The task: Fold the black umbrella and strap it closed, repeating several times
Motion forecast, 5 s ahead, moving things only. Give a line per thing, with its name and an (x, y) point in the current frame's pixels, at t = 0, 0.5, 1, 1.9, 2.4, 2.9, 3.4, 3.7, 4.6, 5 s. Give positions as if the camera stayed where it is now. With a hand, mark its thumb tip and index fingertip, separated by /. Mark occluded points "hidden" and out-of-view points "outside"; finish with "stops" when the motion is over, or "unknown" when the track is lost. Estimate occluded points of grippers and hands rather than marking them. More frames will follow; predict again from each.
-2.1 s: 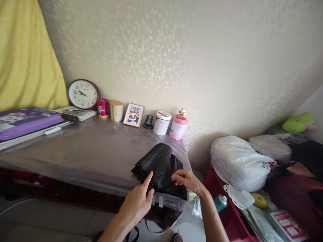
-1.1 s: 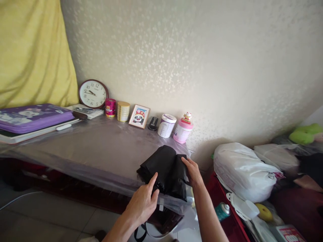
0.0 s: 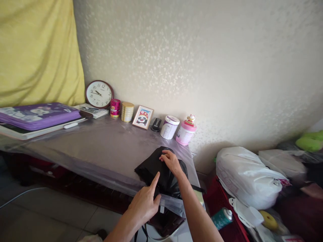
right hand: (162, 156)/(161, 152) (167, 153)/(164, 151) (177, 157)/(174, 154) (189, 172)/(186, 173) (187, 169)/(185, 170) (184, 166)/(180, 166) (173, 153)/(172, 152) (165, 153)/(166, 151) (168, 161)/(164, 160) (170, 153)/(167, 150)

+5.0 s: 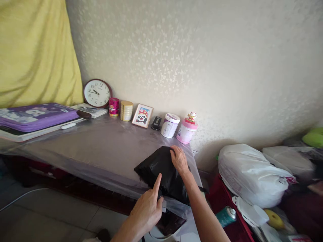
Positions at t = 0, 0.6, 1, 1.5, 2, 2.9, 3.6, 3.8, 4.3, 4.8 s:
left hand: (161, 197)/(159, 174) (160, 196)/(159, 174) (160, 196)/(159, 174) (160, 196)/(159, 174) (161, 193)/(158, 173) (162, 195)/(154, 177) (160, 193)/(152, 169) (163, 197)/(159, 170) (161, 196)/(161, 172) (160, 194)/(157, 172)
right hand: (170, 151)/(167, 148) (191, 166)/(187, 165) (191, 169)/(189, 170) (191, 167)/(189, 167) (189, 164)/(185, 167) (165, 150)/(164, 150) (164, 155)/(161, 153) (164, 156)/(161, 153) (164, 156)/(161, 154) (163, 166)/(159, 165)

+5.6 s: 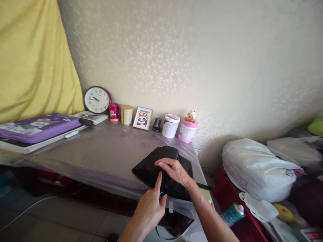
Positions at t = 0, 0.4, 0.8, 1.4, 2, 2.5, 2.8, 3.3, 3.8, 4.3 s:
left hand: (164, 193)/(158, 174) (163, 191)/(158, 172) (163, 192)/(159, 172) (164, 194)/(158, 172) (162, 197)/(158, 175) (162, 193)/(151, 169) (163, 193)/(160, 173) (163, 193)/(159, 173) (162, 192)/(156, 174) (162, 190)/(156, 172)
right hand: (162, 163)/(158, 164) (194, 166)/(192, 169) (188, 167)/(187, 167) (178, 149)/(176, 149) (165, 151)/(166, 148) (162, 158)/(160, 153) (160, 162)/(156, 160) (176, 153)/(173, 150) (187, 164)/(185, 163) (190, 164)/(190, 161)

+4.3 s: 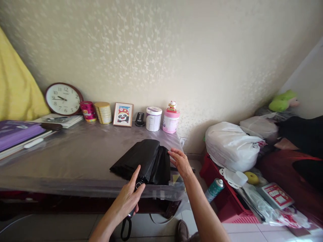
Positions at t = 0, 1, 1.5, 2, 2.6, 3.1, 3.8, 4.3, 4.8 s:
left hand: (144, 182)/(139, 166) (145, 180)/(139, 166) (146, 184)/(142, 167) (145, 187)/(139, 170) (143, 184)/(141, 167) (143, 184)/(141, 167) (141, 175)/(135, 164) (141, 176)/(135, 165) (142, 179)/(136, 166)
right hand: (171, 153)/(172, 150) (172, 150)/(171, 150) (159, 142)/(158, 143) (149, 146)/(149, 142) (146, 155)/(142, 155) (165, 145)/(163, 143) (175, 156)/(173, 159) (169, 156)/(167, 159) (171, 161)/(171, 156)

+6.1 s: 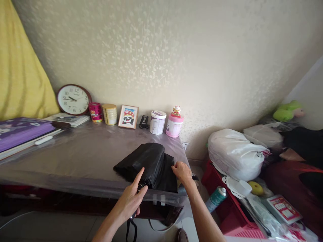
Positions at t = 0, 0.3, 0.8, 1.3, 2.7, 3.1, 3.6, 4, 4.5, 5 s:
black folding umbrella: (149, 166) (150, 166) (149, 166) (148, 167) (147, 167) (148, 167) (153, 165) (162, 163) (171, 166) (167, 169)
left hand: (147, 184)/(143, 168) (147, 185)/(144, 168) (148, 185)/(144, 168) (149, 190)/(142, 169) (149, 189)/(145, 170) (150, 188)/(144, 171) (153, 189)/(150, 169) (160, 196)/(164, 171) (181, 202)/(178, 173) (183, 199)/(186, 200)
right hand: (174, 166)/(174, 169) (172, 160)/(173, 159) (166, 150)/(166, 149) (154, 149)/(157, 146) (156, 155)/(153, 151) (164, 158)/(160, 154) (166, 158)/(165, 154) (174, 153)/(173, 152) (180, 155)/(177, 153) (178, 156)/(172, 153)

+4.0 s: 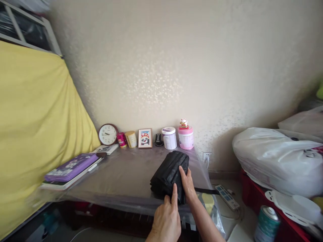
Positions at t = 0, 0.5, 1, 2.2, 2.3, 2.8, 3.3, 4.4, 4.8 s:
black folding umbrella: (171, 177) (177, 180) (173, 183) (174, 182) (174, 181) (173, 180) (179, 183) (180, 186) (180, 190)
left hand: (171, 211)/(174, 185) (189, 216)/(183, 185) (186, 211)/(192, 214) (186, 221)/(178, 211) (188, 221)/(183, 217) (190, 221)/(188, 223) (191, 225)/(189, 226) (187, 229)/(187, 232) (177, 230)/(172, 219)
right hand: (181, 166)/(184, 165) (185, 167)/(186, 166) (182, 168)/(179, 166) (178, 172)/(185, 163) (179, 172)/(184, 163) (177, 172)/(183, 162) (181, 171)/(181, 165) (182, 171)/(180, 171) (182, 171)/(182, 171)

